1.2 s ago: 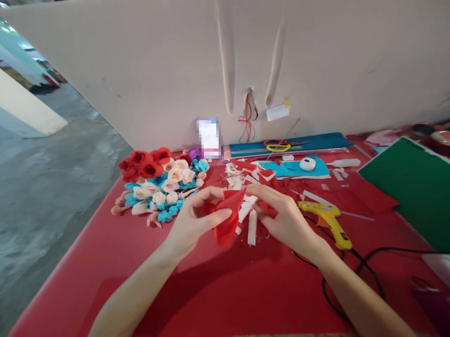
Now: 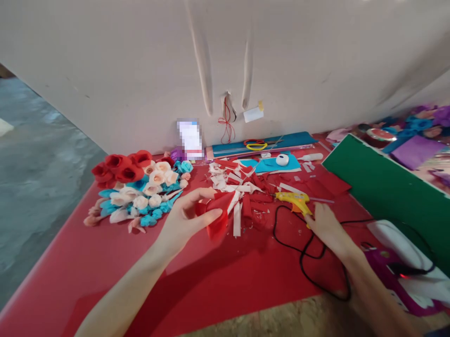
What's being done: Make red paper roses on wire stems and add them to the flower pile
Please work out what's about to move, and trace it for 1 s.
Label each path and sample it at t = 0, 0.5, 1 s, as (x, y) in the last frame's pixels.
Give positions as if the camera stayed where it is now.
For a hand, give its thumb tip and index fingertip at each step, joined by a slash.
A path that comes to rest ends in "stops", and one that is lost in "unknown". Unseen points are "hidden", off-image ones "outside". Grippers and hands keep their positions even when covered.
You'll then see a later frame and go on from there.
yellow hot glue gun: (298, 201) (304, 196) (303, 188)
right hand: (304, 210)/(305, 205) (308, 212)/(310, 205) (305, 205)/(307, 195)

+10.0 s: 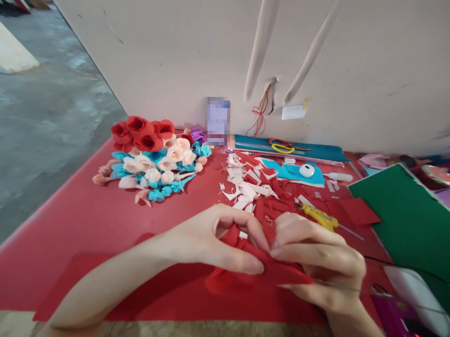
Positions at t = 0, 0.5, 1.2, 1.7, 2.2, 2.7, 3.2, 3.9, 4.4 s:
red paper rose on wire stem: (252, 264) (249, 267) (241, 243) (233, 213) (243, 224) (247, 234) (250, 236) (255, 256) (256, 193)
left hand: (266, 273)/(259, 257) (267, 277)/(264, 261) (250, 248)/(255, 234) (243, 215)/(244, 204) (254, 228)/(259, 219) (258, 233)/(269, 233) (256, 226)/(270, 223) (257, 232)/(259, 225) (242, 199)/(245, 196)
right hand: (291, 287)/(279, 257) (289, 292)/(279, 273) (220, 137)/(217, 125) (233, 157)/(224, 154) (254, 234)/(257, 208) (253, 249)/(252, 231) (254, 239)/(254, 226) (260, 247)/(246, 244) (292, 210)/(285, 226)

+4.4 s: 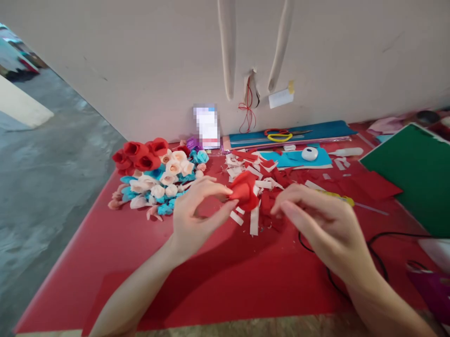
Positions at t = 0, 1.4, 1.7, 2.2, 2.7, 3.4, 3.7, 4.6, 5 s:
red paper rose on wire stem: (243, 191) (260, 200) (287, 173) (262, 195) (235, 191) (233, 208) (235, 206) (236, 211) (236, 203)
left hand: (232, 200)/(231, 196) (262, 227)/(264, 216) (246, 213)/(256, 202) (266, 225)/(263, 206) (252, 213)/(246, 204) (255, 225)/(247, 207) (256, 229)/(251, 210) (257, 234)/(248, 214) (256, 228)/(249, 215)
right hand: (280, 201)/(275, 219) (258, 219)/(259, 206) (281, 193)/(280, 184) (258, 216)/(258, 202) (268, 208)/(266, 206) (269, 216)/(268, 217) (271, 217)/(272, 224) (273, 220)/(271, 228) (268, 213)/(269, 226)

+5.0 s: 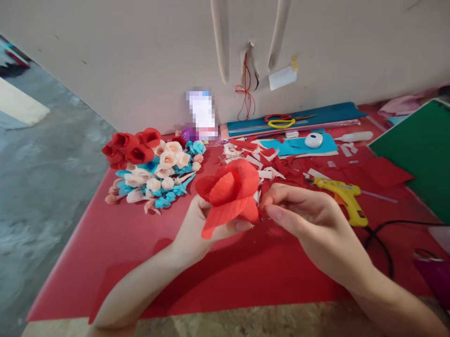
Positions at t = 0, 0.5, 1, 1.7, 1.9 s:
red paper rose on wire stem: (229, 195) (231, 198) (222, 189) (215, 174) (208, 174)
yellow hot glue gun: (345, 193) (345, 193) (345, 193) (379, 181) (396, 172)
left hand: (251, 223)/(244, 208) (251, 223)/(245, 212) (249, 217)/(239, 208) (238, 193)/(233, 188) (230, 192)/(224, 185)
right hand: (264, 206)/(265, 220) (267, 208)/(268, 217) (319, 184)/(316, 185) (371, 201)/(380, 195) (357, 204)/(374, 195)

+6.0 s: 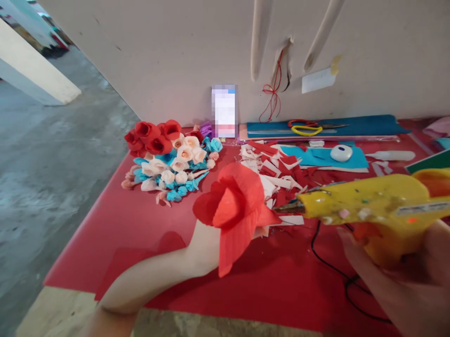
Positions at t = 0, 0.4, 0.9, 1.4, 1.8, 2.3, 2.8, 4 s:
red paper rose on wire stem: hidden hidden (234, 212) (259, 197) (270, 191) (271, 208) (268, 210) (271, 222)
yellow hot glue gun: hidden hidden hidden (406, 188) (376, 206) (386, 212) stops

